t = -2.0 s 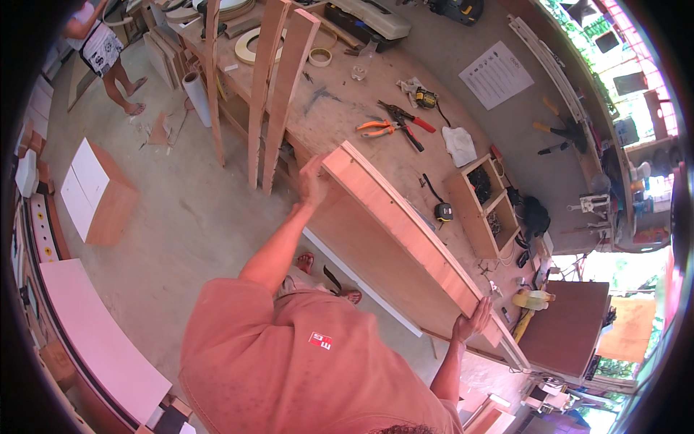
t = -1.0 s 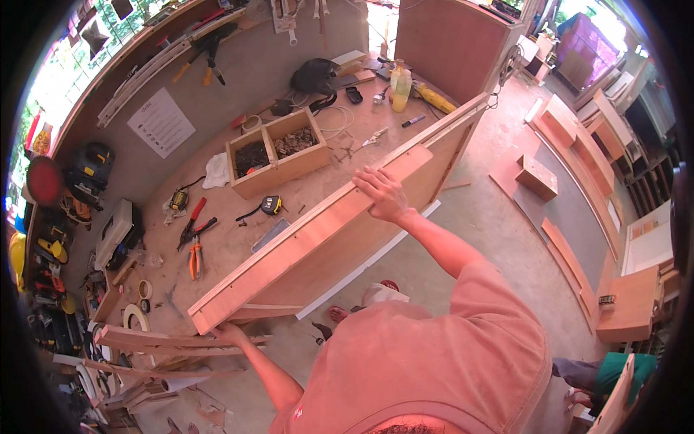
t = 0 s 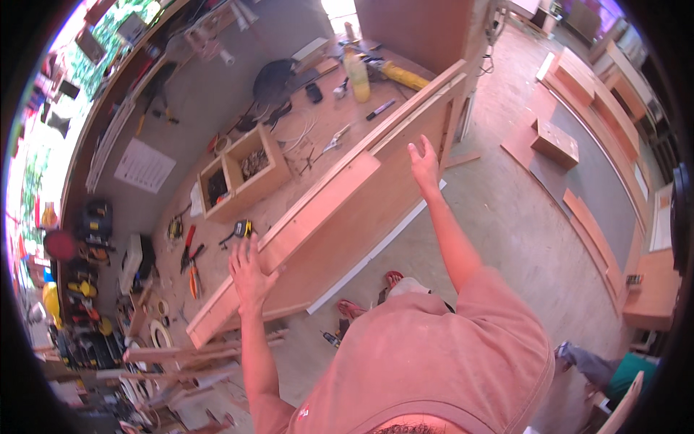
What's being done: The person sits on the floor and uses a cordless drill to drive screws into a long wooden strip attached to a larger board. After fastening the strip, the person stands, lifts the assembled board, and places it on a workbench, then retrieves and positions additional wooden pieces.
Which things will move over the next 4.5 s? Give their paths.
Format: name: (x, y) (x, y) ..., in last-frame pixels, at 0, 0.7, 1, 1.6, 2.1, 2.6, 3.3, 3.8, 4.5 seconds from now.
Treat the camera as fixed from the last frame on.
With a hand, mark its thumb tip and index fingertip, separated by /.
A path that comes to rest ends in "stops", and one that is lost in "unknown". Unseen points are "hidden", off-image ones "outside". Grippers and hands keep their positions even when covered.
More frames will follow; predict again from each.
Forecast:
long wide plywood plank: (195, 352) (195, 352) (195, 352) (195, 352) (195, 352) (184, 329) (209, 378) (234, 380) (394, 212)
left hand: (280, 267)/(251, 235) (286, 258)/(266, 224) (285, 265)/(262, 233) (296, 258)/(264, 232) (219, 330)/(205, 333) (190, 325)/(184, 338) (212, 369)/(198, 368) (231, 381)/(203, 362) (427, 219)/(407, 202)
right hand: (409, 144)/(422, 135) (440, 96)/(446, 104) (434, 114)/(434, 115) (376, 219)/(382, 213) (377, 252)/(386, 244) (411, 270)/(418, 261) (375, 288)/(381, 285) (467, 314)/(466, 316) (483, 299)/(481, 300)

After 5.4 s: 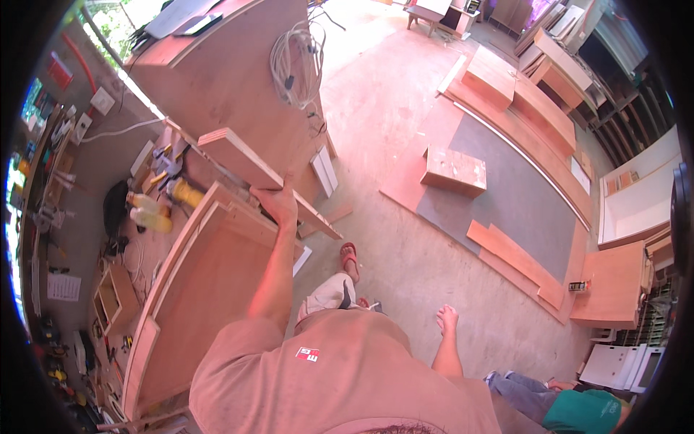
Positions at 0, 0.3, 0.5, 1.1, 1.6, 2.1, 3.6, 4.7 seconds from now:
long wide plywood plank: (271, 184) (268, 154) (265, 145) (270, 177) hidden hidden hidden hidden
short plywood strip: hidden hidden hidden hidden (215, 12) (215, 12) (212, 14) (233, 1)
left hand: (291, 169)/(259, 176) (281, 139)/(245, 155) (278, 138)/(242, 153) (266, 179)/(246, 205) (351, 153)/(344, 160) (291, 96)/(293, 100) (325, 47)/(328, 50) (306, 57)/(310, 61)
right hand: (443, 303)/(442, 304) (427, 279)/(425, 281) (421, 266)/(422, 268) (437, 136)/(437, 139) (387, 87)/(388, 91) (365, 61)/(367, 66) (224, 19)/(224, 15) (257, 4)/(252, 13)

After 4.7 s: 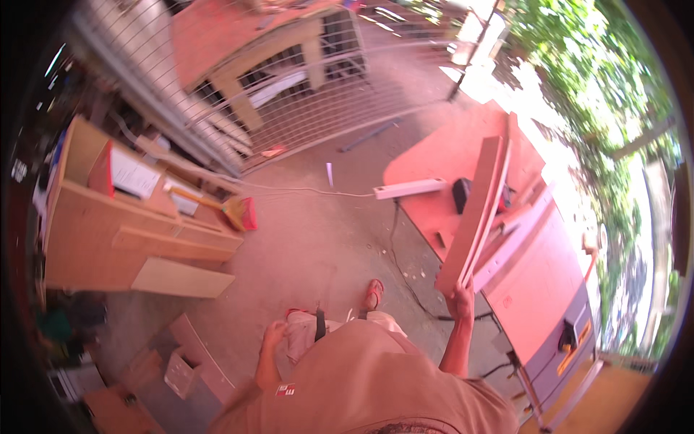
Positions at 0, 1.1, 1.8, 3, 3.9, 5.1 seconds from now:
short plywood strip: (473, 215) (471, 257) (221, 346) hidden (83, 275) (93, 184)
left hand: (286, 324)/(285, 325) (240, 339)/(237, 335) (244, 363)/(236, 362) (200, 376)/(211, 379) (85, 289)/(83, 284) (87, 173)/(91, 173)
right hand: (458, 286)/(456, 263) (424, 285)/(430, 295) (377, 259)/(399, 261) (138, 296)/(141, 293) (86, 272)/(93, 272) (95, 209)/(99, 206)

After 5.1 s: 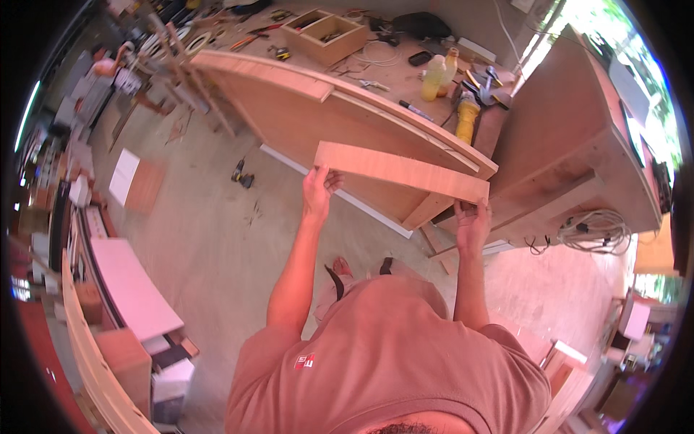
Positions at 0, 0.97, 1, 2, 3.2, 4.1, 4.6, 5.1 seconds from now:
long wide plywood plank: (526, 206) (526, 206) (526, 206) (526, 206) (519, 279) (536, 255) (527, 239) (513, 230)
short plywood strip: (403, 170) (409, 144) (414, 146) (463, 274) (491, 243) (491, 243) hidden hidden
left hand: (324, 164)/(331, 164) (318, 117)/(326, 119) (320, 117)/(328, 120) (323, 218)/(321, 220) (304, 253)/(305, 253) (323, 248)/(322, 250) (313, 260)/(315, 259) (286, 263)/(288, 264)
right hand: (480, 199)/(476, 193) (469, 187)/(471, 186) (473, 189)/(475, 187) (465, 277)/(467, 272) (485, 279)/(488, 275) (511, 270)/(509, 268) (512, 249)/(513, 248) (500, 221)/(502, 226)

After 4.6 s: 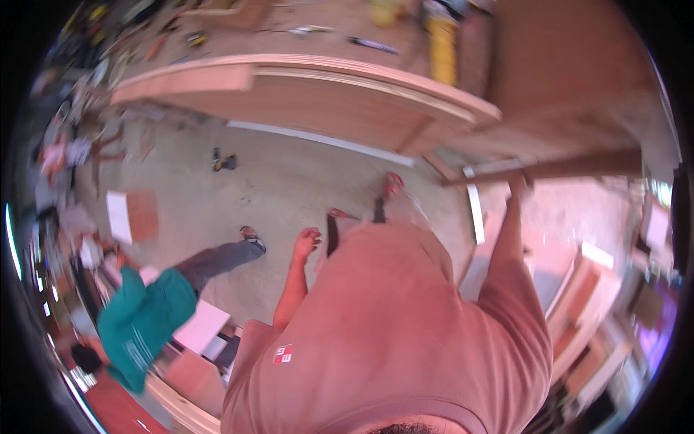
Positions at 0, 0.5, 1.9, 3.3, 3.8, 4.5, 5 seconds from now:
long wide plywood plank: (537, 169) (520, 157) hidden hidden hidden hidden hidden
long narrow plywood plank: hidden (137, 109) (137, 109) (137, 109) (122, 85) (105, 158) (120, 180)
left hand: (316, 231)/(318, 228) (292, 240)/(295, 240) (245, 246)/(249, 245) (140, 189)/(143, 187) (139, 189)/(142, 188) (129, 167)/(132, 166) (126, 164)/(129, 163)
right hand: (521, 170)/(521, 168) (503, 141)/(505, 144) (207, 149)/(214, 148) (122, 106)/(126, 104) (93, 78)/(98, 72) (84, 165)/(90, 166) (98, 199)/(98, 200)

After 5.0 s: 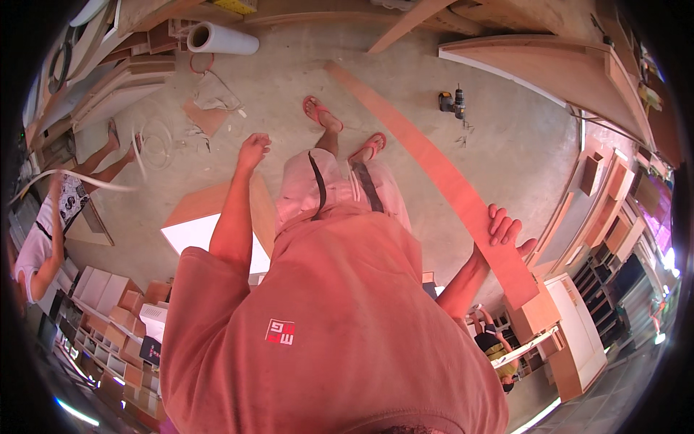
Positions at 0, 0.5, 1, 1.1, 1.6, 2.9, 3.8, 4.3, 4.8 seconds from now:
long narrow plywood plank: (442, 174) (449, 183) (450, 188) (450, 192) (413, 197) (425, 206) (417, 205) (448, 206) (435, 173)
left hand: (265, 139)/(268, 137) (291, 156)/(292, 152) (303, 182)/(303, 178) (305, 182)/(306, 179) (303, 179)/(303, 176) (307, 183)/(307, 178) (400, 159)/(401, 168) (426, 193)/(435, 183) (470, 252)/(477, 232)
right hand: (537, 241)/(506, 244) (527, 237)/(506, 240) (515, 241)/(495, 237) (510, 245)/(488, 235) (483, 231)/(441, 224) (496, 241)/(469, 221) (464, 275)/(452, 250) (484, 271)/(487, 241) (514, 285)/(507, 253)

